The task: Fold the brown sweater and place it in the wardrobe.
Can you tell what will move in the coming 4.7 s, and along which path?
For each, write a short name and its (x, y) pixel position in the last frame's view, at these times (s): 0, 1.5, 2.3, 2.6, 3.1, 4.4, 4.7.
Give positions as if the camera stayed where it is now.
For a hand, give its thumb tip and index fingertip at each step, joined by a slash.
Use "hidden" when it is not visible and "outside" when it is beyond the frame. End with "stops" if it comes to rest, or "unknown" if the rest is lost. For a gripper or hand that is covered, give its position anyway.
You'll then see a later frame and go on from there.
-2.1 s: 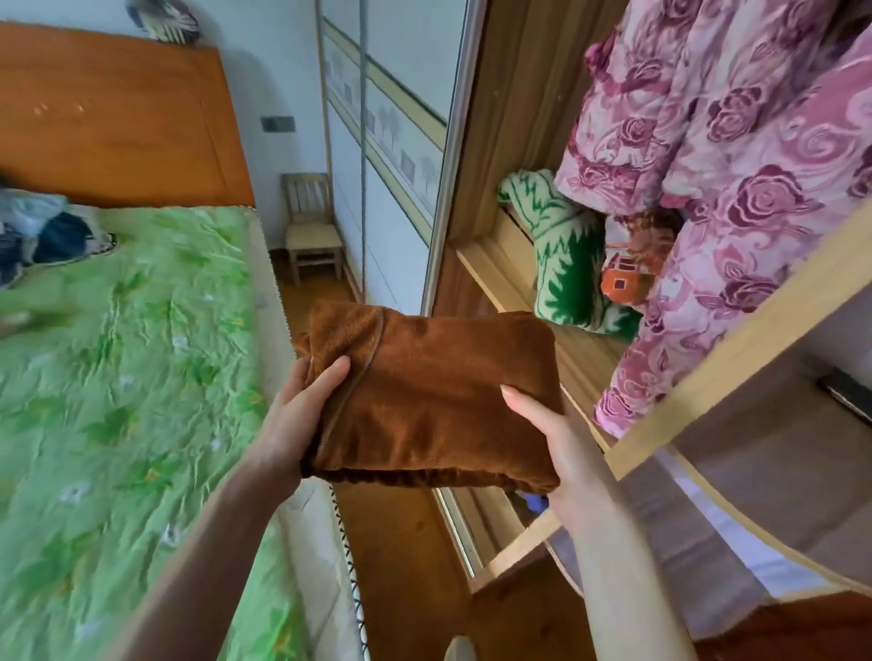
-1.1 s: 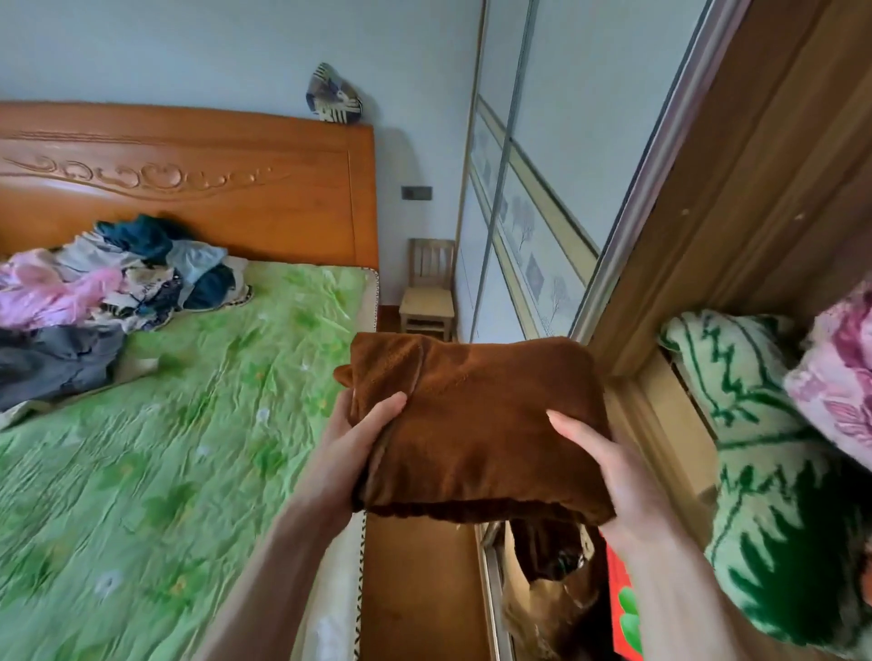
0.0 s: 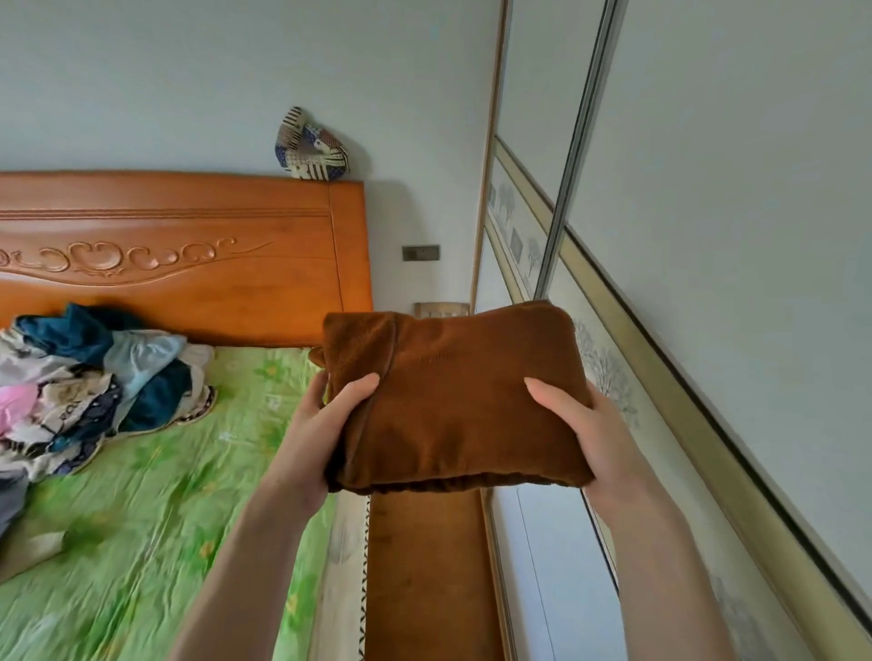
folded brown sweater: (456, 399) (467, 253) (491, 264) (497, 272) (520, 292) (634, 320) (640, 318)
white sliding wardrobe door: (708, 293) (644, 222) (670, 250) (699, 256) (736, 279) outside outside
left hand: (379, 373)/(360, 358) (436, 220)/(434, 211) (460, 226)/(457, 216) (469, 234)/(468, 217) (494, 246)/(510, 235) (603, 259)/(642, 253) (617, 260)/(650, 244)
right hand: (527, 380)/(537, 359) (569, 230)/(579, 184) (600, 263)/(606, 210) (613, 284)/(630, 231) (645, 278)/(684, 220) (813, 455)/outside (865, 510)/outside

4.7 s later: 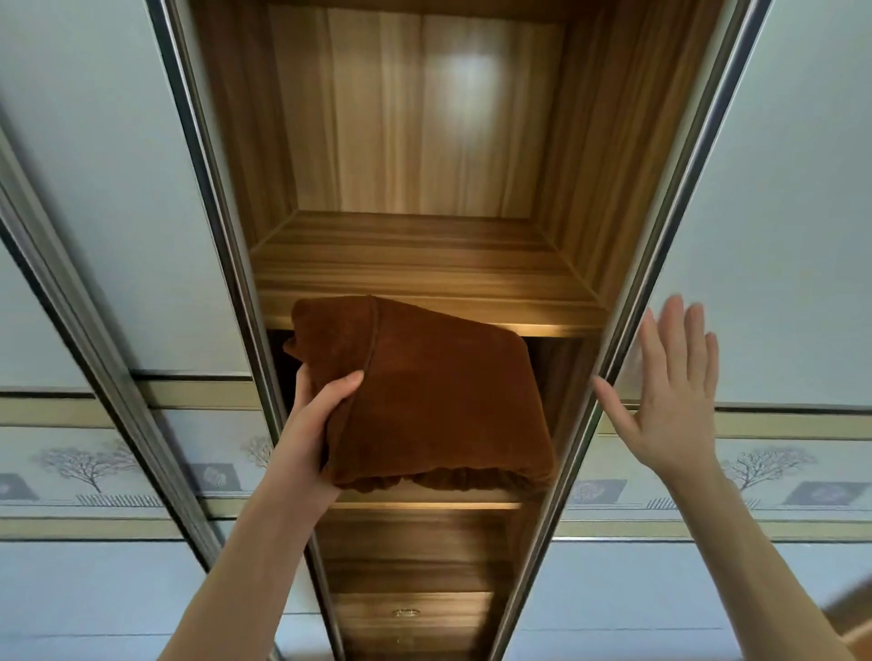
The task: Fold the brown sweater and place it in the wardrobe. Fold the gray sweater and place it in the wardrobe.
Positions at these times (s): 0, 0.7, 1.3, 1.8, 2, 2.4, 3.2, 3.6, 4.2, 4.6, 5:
folded brown sweater: (426, 397) (474, 381) (511, 367) (479, 300) (468, 266) (470, 277) (474, 287) (503, 278) (503, 278) hidden hidden
white sliding wardrobe door: (763, 334) (853, 340) outside stops
left hand: (368, 375)/(343, 340) (402, 358)/(392, 325) (448, 337)/(443, 319) (404, 257)/(379, 240) (402, 216)/(364, 210) (451, 226)/(405, 234) (448, 245)/(426, 224) (462, 280)/(457, 239) (706, 469)/(719, 403) outside outside
right hand: (601, 372)/(656, 310) (683, 375)/(746, 320) (708, 366)/(669, 377) (569, 283)/(555, 283) (548, 237)/(537, 244) (539, 233)/(558, 229) (501, 240)/(512, 227) (526, 273)/(558, 236) (832, 549)/outside outside outside

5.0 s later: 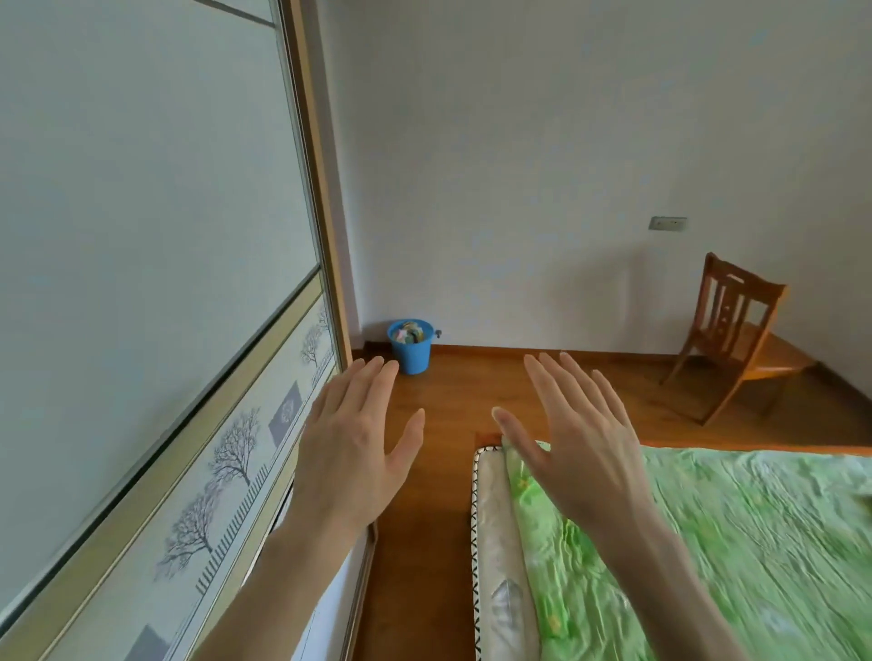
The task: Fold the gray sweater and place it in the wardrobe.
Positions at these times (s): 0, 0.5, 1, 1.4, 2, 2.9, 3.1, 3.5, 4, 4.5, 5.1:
left hand: (416, 408)/(389, 367) (435, 323)/(417, 302) (451, 245)/(441, 234) (482, 219)/(475, 210) (537, 206)/(534, 200) (637, 194)/(647, 194) (643, 192)/(654, 193) (667, 195)/(678, 195) (716, 196)/(726, 193) (776, 200)/(789, 198) outside
right hand: (500, 408)/(532, 358) (494, 318)/(520, 294) (489, 240)/(513, 224) (513, 222)/(536, 212) (556, 209)/(577, 206) (645, 197)/(674, 195) (652, 195)/(680, 191) (676, 199)/(703, 198) (726, 199)/(755, 200) (784, 201)/(817, 201) outside

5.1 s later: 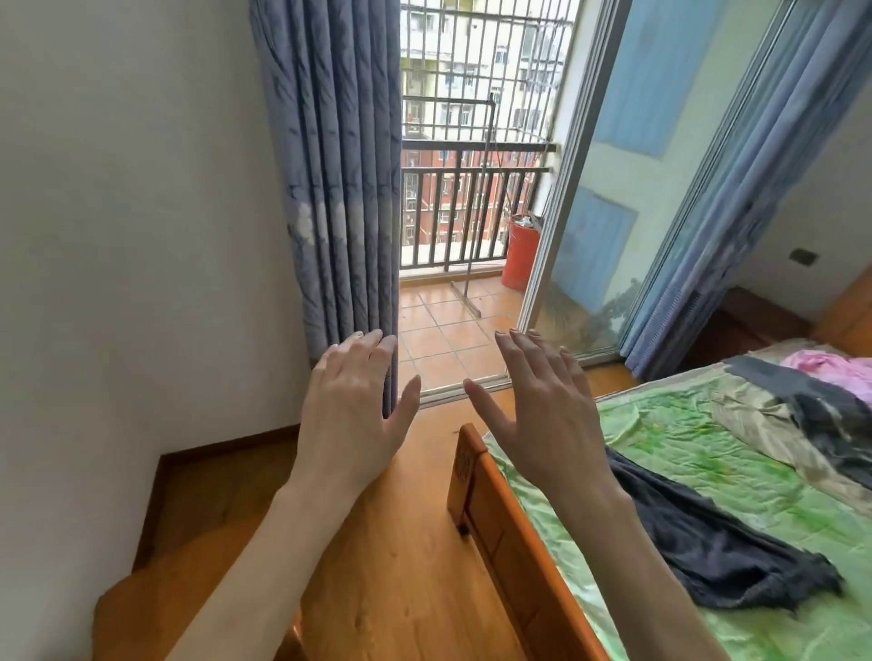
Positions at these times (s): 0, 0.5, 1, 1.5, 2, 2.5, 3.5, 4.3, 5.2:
dark gray knit sweater: (702, 538) (702, 538) (702, 538) (702, 538) (702, 538) (702, 538) (702, 538) (702, 538) (661, 542)
left hand: (417, 374)/(391, 339) (438, 276)/(423, 262) (463, 218)/(453, 208) (484, 197)/(481, 188) (529, 197)/(533, 190) (598, 212)/(606, 205) (746, 285)/(761, 290) (770, 441)/(782, 452) (749, 529)/(771, 537)
right hand: (472, 382)/(503, 333) (476, 278)/(499, 259) (491, 219)/(511, 209) (501, 196)/(524, 192) (537, 202)/(562, 203) (612, 217)/(638, 223) (733, 298)/(757, 318) (748, 455)/(765, 480) (766, 575)/(774, 585)

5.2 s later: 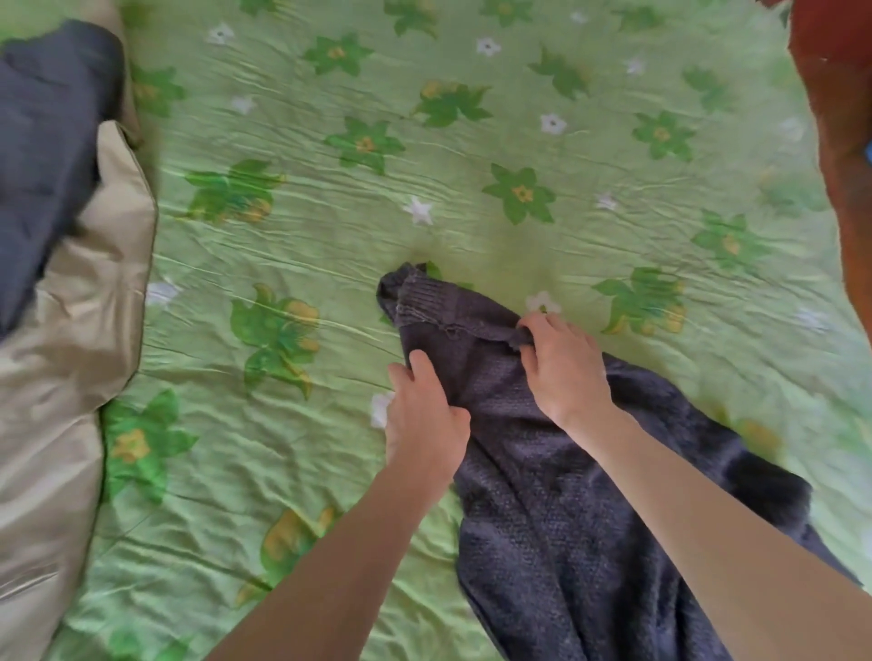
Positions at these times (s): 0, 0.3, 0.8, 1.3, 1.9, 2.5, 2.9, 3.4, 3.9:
dark gray knit sweater: (586, 511) (599, 499) outside hidden hidden hidden hidden hidden hidden
left hand: (448, 405)/(429, 368) (440, 422)/(406, 376) outside/(576, 579) unknown
right hand: (529, 347)/(526, 334) (584, 304)/(586, 308) unknown

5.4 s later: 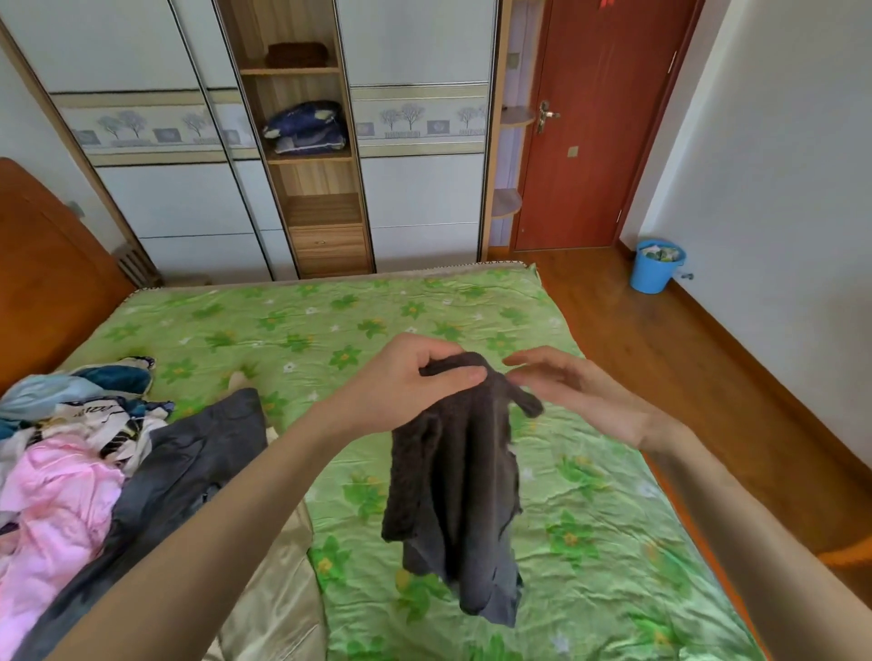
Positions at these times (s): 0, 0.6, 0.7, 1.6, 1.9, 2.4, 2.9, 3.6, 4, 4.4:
dark gray knit sweater: (461, 484) (417, 467) (405, 472) (394, 475) (401, 462) (410, 345) (437, 400) (440, 485) (436, 492) (437, 497)
left hand: (479, 367)/(470, 393) (398, 335)/(412, 352) (368, 347)/(378, 349) (272, 374)/(280, 377) (259, 381)/(268, 383) (273, 245)/(270, 263) (271, 335)/(254, 361) (362, 396)/(346, 399) (374, 417)/(368, 413) (394, 432)/(387, 421)
right hand: (520, 382)/(504, 367) (441, 473)/(431, 483) (453, 447)/(449, 463) (513, 427)/(499, 420) (537, 372)/(524, 377) (538, 230)/(554, 244) (607, 336)/(615, 347) (506, 376)/(514, 381) (487, 399)/(496, 403) (479, 413)/(485, 401)

